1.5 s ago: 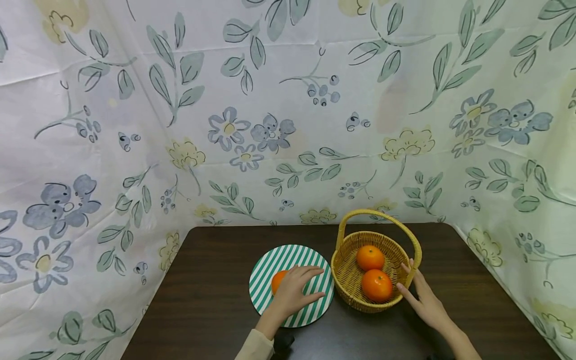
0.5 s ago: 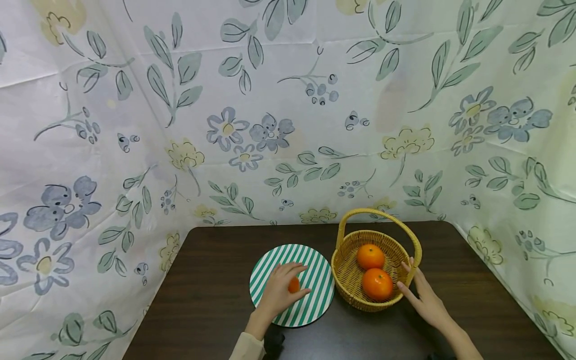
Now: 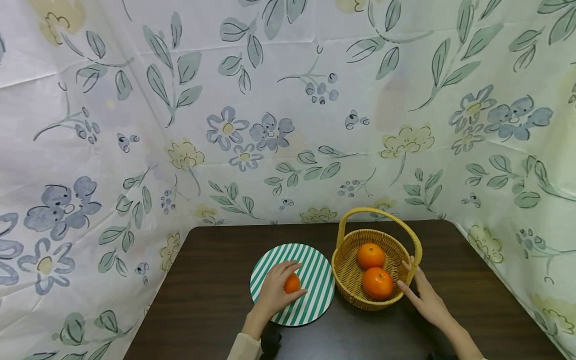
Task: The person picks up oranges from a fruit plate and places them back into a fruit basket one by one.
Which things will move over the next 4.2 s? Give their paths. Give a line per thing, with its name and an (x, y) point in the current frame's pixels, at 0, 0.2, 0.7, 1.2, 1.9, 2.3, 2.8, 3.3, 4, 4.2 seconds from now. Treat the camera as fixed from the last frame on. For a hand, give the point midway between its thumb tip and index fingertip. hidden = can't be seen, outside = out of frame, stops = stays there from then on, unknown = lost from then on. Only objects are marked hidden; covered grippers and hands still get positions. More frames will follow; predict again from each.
round orange: (288, 283) (289, 283) (287, 285) (286, 284) (290, 285) (294, 282) (300, 279) (309, 277) (315, 275) (318, 274)
left hand: (304, 280) (301, 281) (294, 283) (291, 283) (296, 285) (299, 282) (305, 280) (314, 277) (320, 274) (323, 274)

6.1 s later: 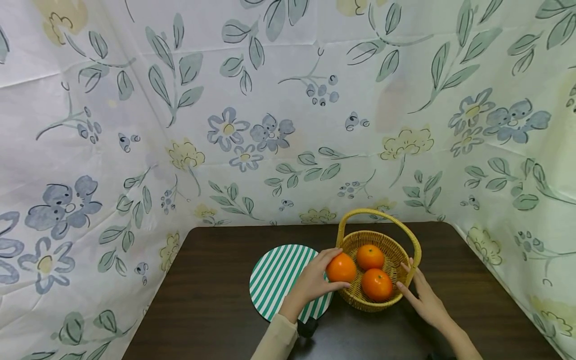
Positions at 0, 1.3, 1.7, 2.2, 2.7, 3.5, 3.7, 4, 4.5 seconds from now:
round orange: (341, 269) (347, 268) (349, 269) (349, 270) (351, 271) stops

